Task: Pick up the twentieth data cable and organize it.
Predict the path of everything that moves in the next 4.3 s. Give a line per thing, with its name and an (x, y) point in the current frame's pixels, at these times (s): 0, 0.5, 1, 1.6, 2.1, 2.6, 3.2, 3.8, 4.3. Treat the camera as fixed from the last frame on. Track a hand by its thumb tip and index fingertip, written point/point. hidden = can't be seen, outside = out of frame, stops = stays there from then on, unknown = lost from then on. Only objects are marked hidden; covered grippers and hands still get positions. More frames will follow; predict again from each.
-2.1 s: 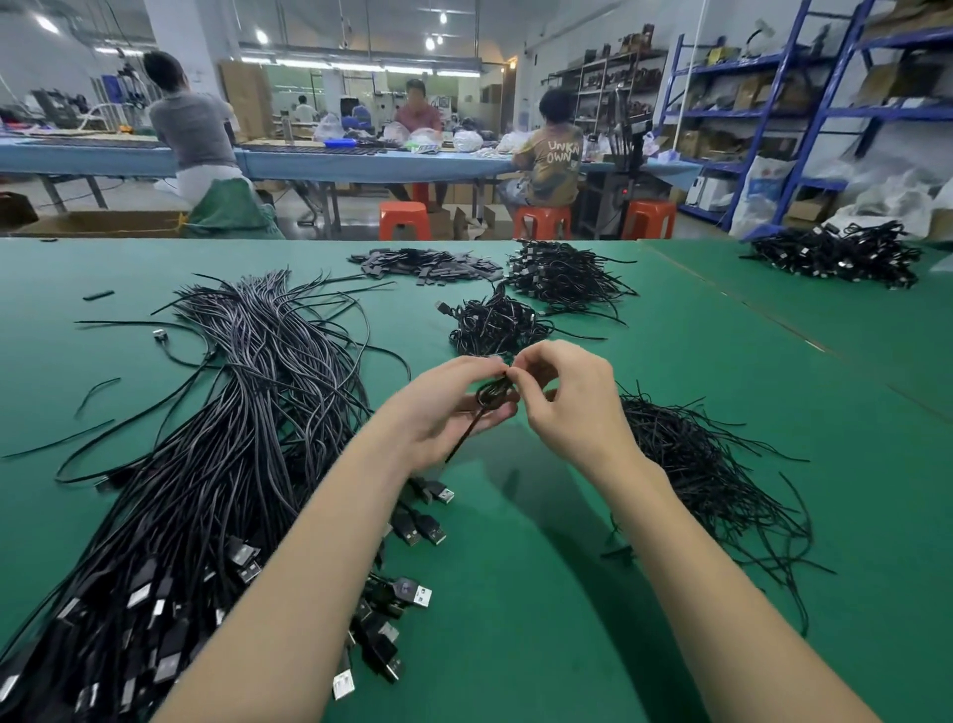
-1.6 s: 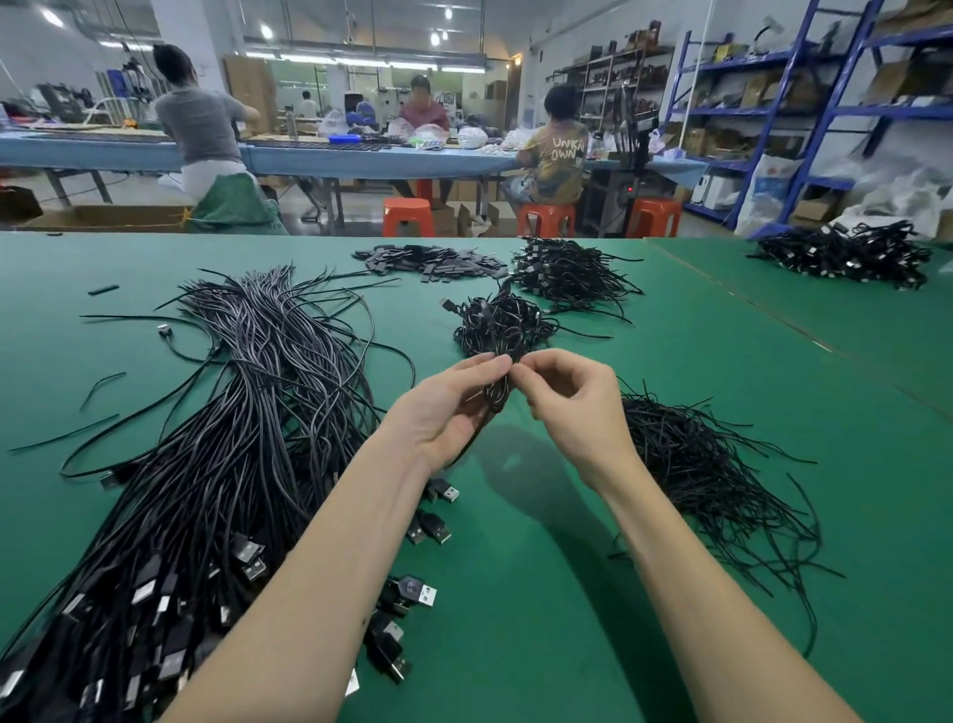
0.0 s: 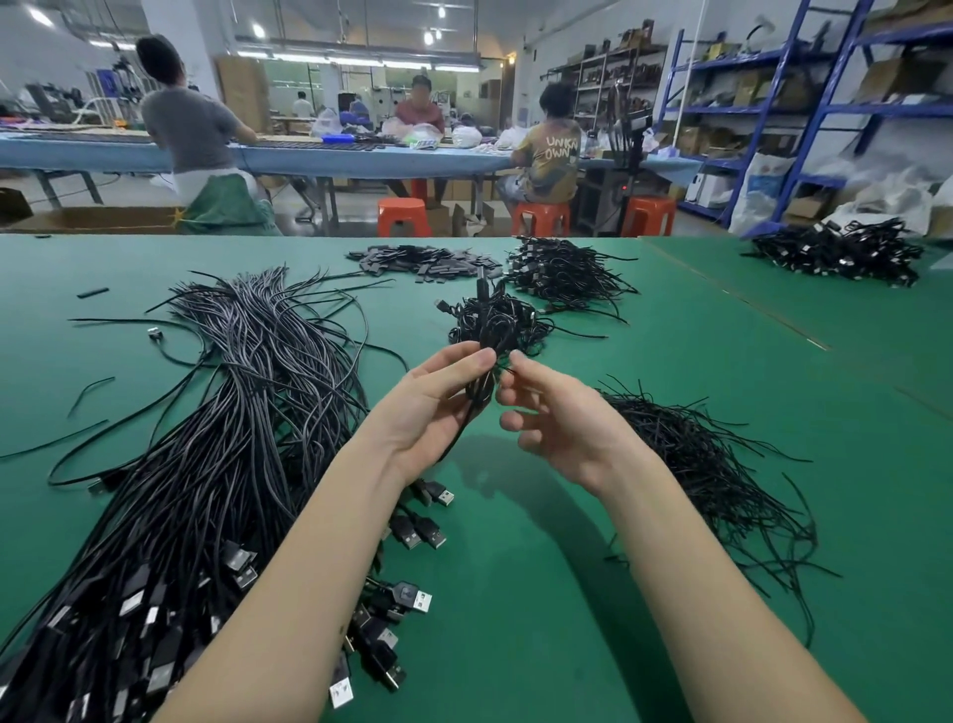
black USB data cable: (481, 373) (474, 369) (468, 374) (467, 377) (466, 381) (468, 375) (480, 383) (491, 296) (486, 326)
black twist tie: (503, 362) (495, 363) (488, 365) (487, 369) (484, 373) (488, 364) (493, 376) hidden hidden
left hand: (493, 361)/(487, 347) (486, 351)/(481, 348) (481, 358)/(474, 348) (481, 360)/(479, 354) (482, 366)/(475, 357) (481, 360)/(472, 350) (492, 370)/(482, 370) (486, 286)/(481, 282) (496, 339)/(482, 333)
right hand: (504, 358)/(500, 384) (510, 372)/(514, 367) (497, 371)/(499, 382) (492, 385)/(497, 375) (490, 381)/(494, 380) (491, 365)/(491, 372) (501, 382)/(497, 387) (484, 395)/(473, 432) (485, 405)/(476, 439)

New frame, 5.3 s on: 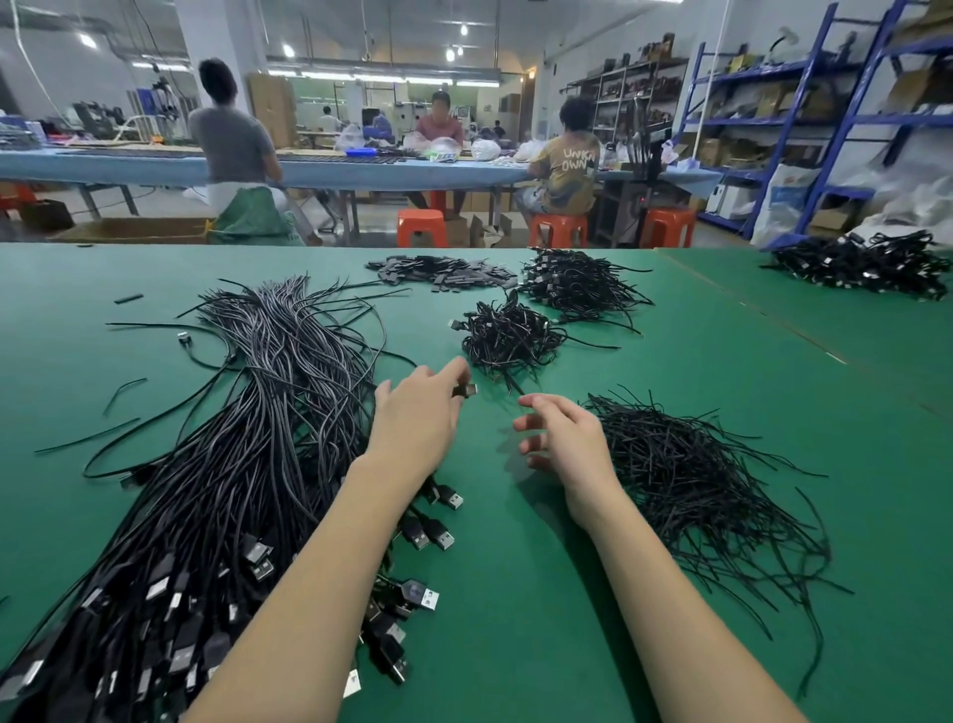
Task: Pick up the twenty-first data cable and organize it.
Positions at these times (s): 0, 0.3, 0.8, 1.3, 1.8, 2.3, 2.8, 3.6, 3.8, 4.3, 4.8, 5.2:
black USB data cable: (459, 391) (504, 364) (496, 326) (538, 381) (518, 410) (547, 455) (484, 392) (473, 384) (489, 418) (484, 392) (489, 390) (503, 381)
left hand: (459, 391)/(461, 379) (523, 373)/(523, 362) (510, 307)/(520, 305) (526, 303)/(551, 315) (412, 272)/(423, 284) (512, 332)/(547, 369) (464, 298)/(527, 304) (481, 321)/(533, 353) (516, 380)/(533, 428) (485, 353)/(515, 388) (479, 333)/(479, 352) (489, 332)/(493, 354)
right hand: (536, 402)/(515, 403) (503, 426)/(503, 397) (478, 422)/(493, 376) (480, 436)/(479, 451) (536, 450)/(519, 468) (530, 330)/(531, 327) (521, 430)/(538, 431) (515, 393)/(539, 400) (532, 388)/(529, 391) (509, 410)/(510, 393) (497, 414)/(500, 406) (518, 374)/(521, 368)

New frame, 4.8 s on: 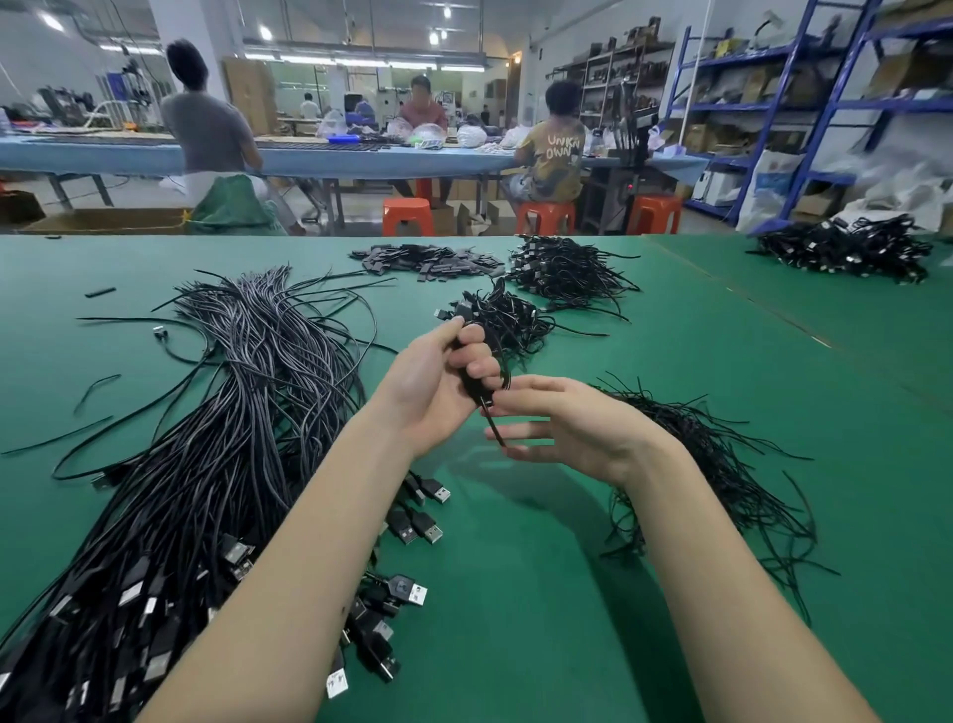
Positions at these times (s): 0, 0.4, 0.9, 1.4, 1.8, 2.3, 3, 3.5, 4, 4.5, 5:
black USB data cable: (475, 380) (490, 370) (507, 362) (523, 371) (522, 384) (489, 397) (497, 393) (494, 388) (497, 383) (497, 378) (527, 399)
black twist tie: hidden hidden hidden hidden hidden hidden (550, 317) (503, 374) (507, 374) (502, 372) (535, 398)
left hand: (464, 322)/(464, 341) (475, 321)/(478, 343) (504, 361)/(534, 370) (529, 379)/(539, 391) (513, 385)/(511, 391) (489, 386)/(482, 386) (499, 390)/(488, 389) (497, 378)/(500, 376) (503, 360)/(497, 377) (484, 363)/(489, 378) (524, 390)/(524, 394)
right hand: (483, 404)/(487, 397) (504, 363)/(508, 357) (513, 350)/(515, 344) (514, 353)/(520, 359) (533, 351)/(537, 369) (594, 432)/(571, 419) (562, 324)/(563, 318) (519, 376)/(517, 380) (515, 375)/(516, 375) (512, 368)/(516, 368) (543, 406)/(535, 402)

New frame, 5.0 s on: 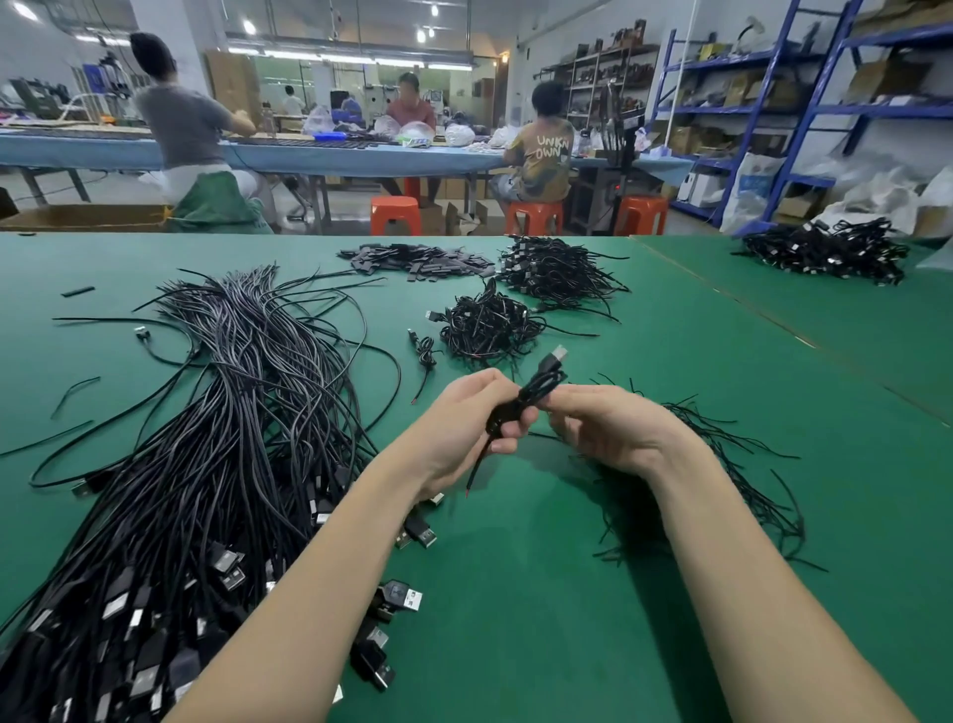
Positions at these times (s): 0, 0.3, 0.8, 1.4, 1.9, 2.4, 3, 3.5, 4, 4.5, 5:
black USB data cable: (521, 401) (537, 407) (504, 391) (491, 386) (493, 398) (475, 386) (474, 391) (480, 389) (468, 391) (462, 398) (458, 361)
black twist tie: (529, 400) (535, 392) (511, 380) (512, 372) (503, 379) (495, 379) (487, 383) (493, 382) (483, 382) (477, 388) hidden
left hand: (518, 391)/(518, 396) (534, 398)/(531, 409) (509, 393)/(505, 384) (505, 376)/(509, 371) (501, 380)/(498, 374) (489, 382)/(483, 367) (485, 383)/(478, 373) (488, 382)/(481, 373) (481, 380)/(472, 373) (475, 383)/(466, 380) (462, 340)/(452, 346)
right hand: (537, 408)/(529, 403) (535, 390)/(534, 385) (513, 385)/(513, 387) (516, 362)/(519, 366) (507, 377)/(511, 388) (518, 383)/(513, 366) (487, 382)/(490, 385) (496, 379)/(494, 388) (487, 392)/(488, 399) (486, 400)/(486, 396) (494, 390)/(487, 408)

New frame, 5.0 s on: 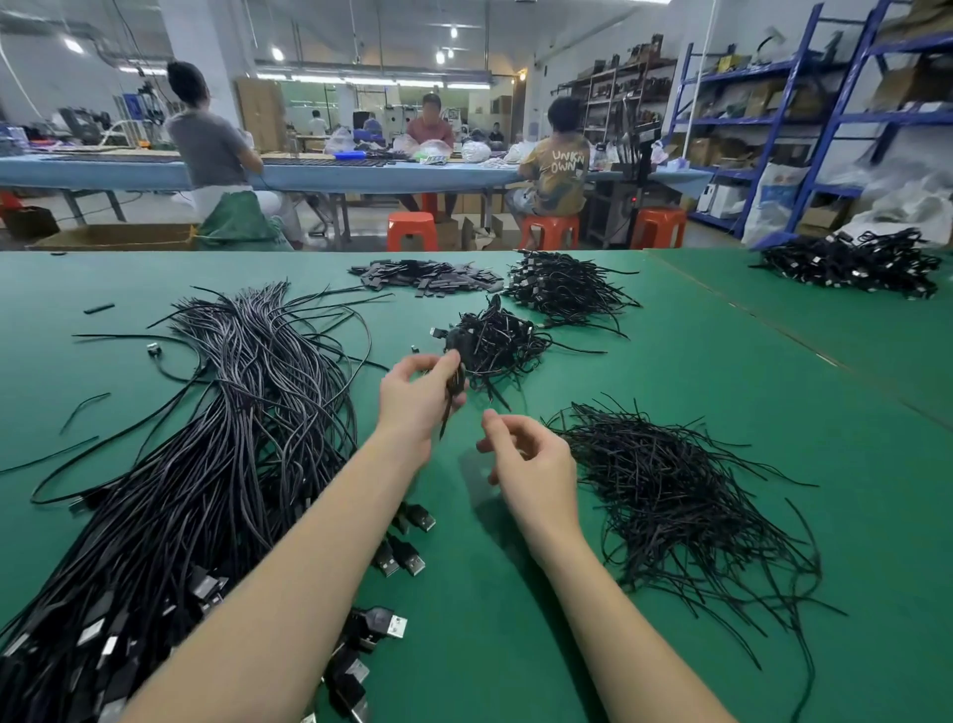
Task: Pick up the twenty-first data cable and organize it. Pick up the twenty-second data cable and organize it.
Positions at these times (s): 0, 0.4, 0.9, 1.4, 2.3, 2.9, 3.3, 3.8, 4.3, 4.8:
black USB data cable: (454, 380) (473, 345) hidden hidden hidden hidden hidden hidden hidden hidden
black USB data cable: hidden hidden hidden hidden (475, 439) (495, 409) (496, 464) (517, 475) (460, 421) (480, 392)
left hand: (459, 359)/(449, 365) (474, 343)/(470, 338) (491, 353)/(454, 348) (481, 349)/(466, 348) (479, 388)/(487, 451) (492, 317)/(511, 360) (408, 299)/(424, 307) (493, 360)/(534, 406) (450, 330)/(519, 368) (457, 348)/(497, 376)
right hand: (489, 411)/(482, 430) (477, 422)/(467, 452) (472, 427)/(460, 459) (472, 431)/(463, 466) (492, 445)/(485, 435) (514, 384)/(452, 453) (513, 521)/(495, 537) (523, 353)/(509, 353) (501, 467)/(498, 437) (503, 396)/(502, 386)

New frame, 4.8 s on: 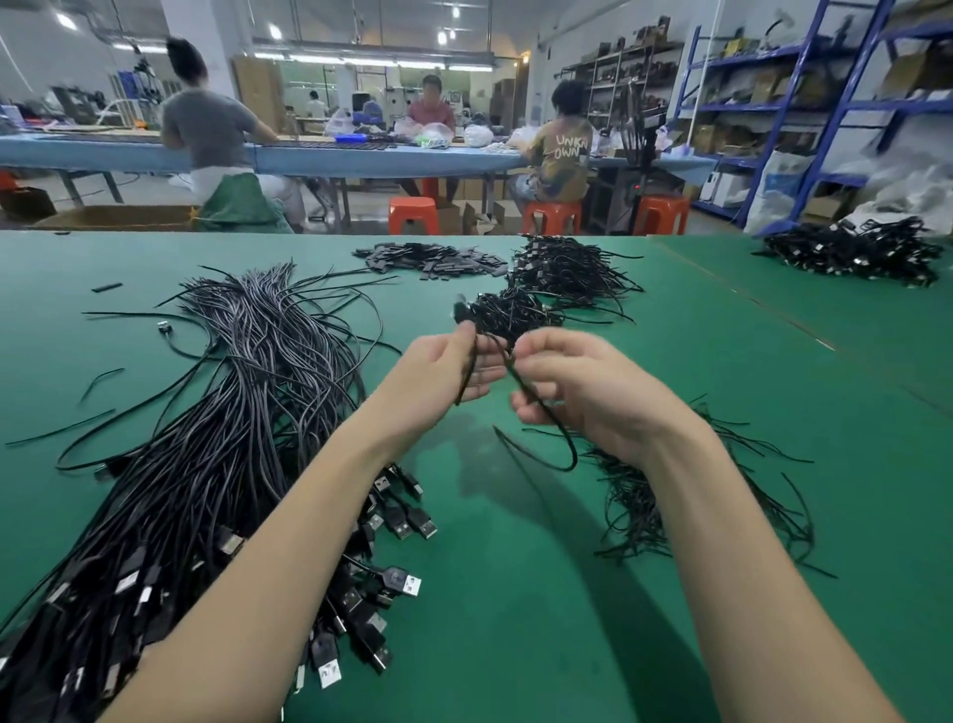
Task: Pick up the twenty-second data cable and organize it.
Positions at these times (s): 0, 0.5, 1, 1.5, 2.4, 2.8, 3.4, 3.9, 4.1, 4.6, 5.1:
black USB data cable: (491, 365) (459, 391) (467, 370) (472, 369) (499, 361) (528, 375) (482, 390) (495, 397) stops
black twist tie: hidden hidden hidden hidden hidden hidden hidden hidden hidden (544, 376) (511, 366)
left hand: (469, 323)/(507, 351) (471, 328)/(526, 377) (452, 321)/(505, 343) (452, 317)/(443, 347) (492, 360)/(493, 370) (531, 379)/(531, 378) (475, 389)/(473, 391) (487, 394)/(487, 396) stops
right hand: (514, 369)/(513, 358) (491, 405)/(526, 409) (492, 395)/(488, 397) (498, 370)/(495, 371) (504, 365)/(502, 355) (517, 350)/(524, 372) (591, 449)/(575, 445) (601, 447)/(586, 444) (596, 445)/(589, 439) (561, 367)/(559, 360) (526, 370)/(522, 362)

